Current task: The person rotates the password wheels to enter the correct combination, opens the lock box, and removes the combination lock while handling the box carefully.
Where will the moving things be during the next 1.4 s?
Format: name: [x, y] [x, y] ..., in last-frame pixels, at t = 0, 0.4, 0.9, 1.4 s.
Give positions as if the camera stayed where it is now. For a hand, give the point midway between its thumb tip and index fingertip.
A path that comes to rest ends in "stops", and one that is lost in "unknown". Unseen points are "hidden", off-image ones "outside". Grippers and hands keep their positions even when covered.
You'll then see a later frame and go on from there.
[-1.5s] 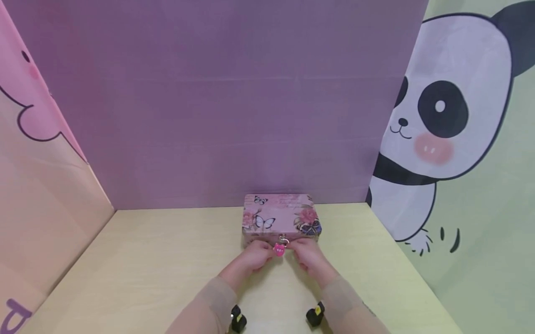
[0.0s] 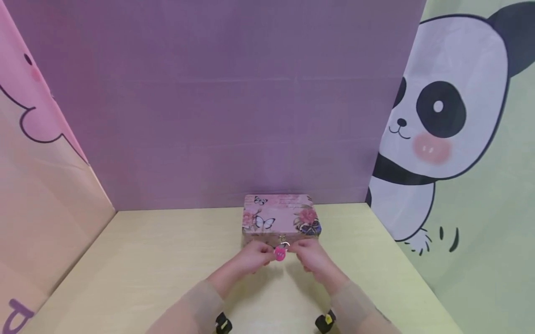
small pink padlock: [281, 251] [278, 260] [280, 273] [281, 285]
left hand: [277, 258] [275, 265] [275, 278] [278, 289]
right hand: [290, 251] [287, 256] [287, 268] [290, 281]

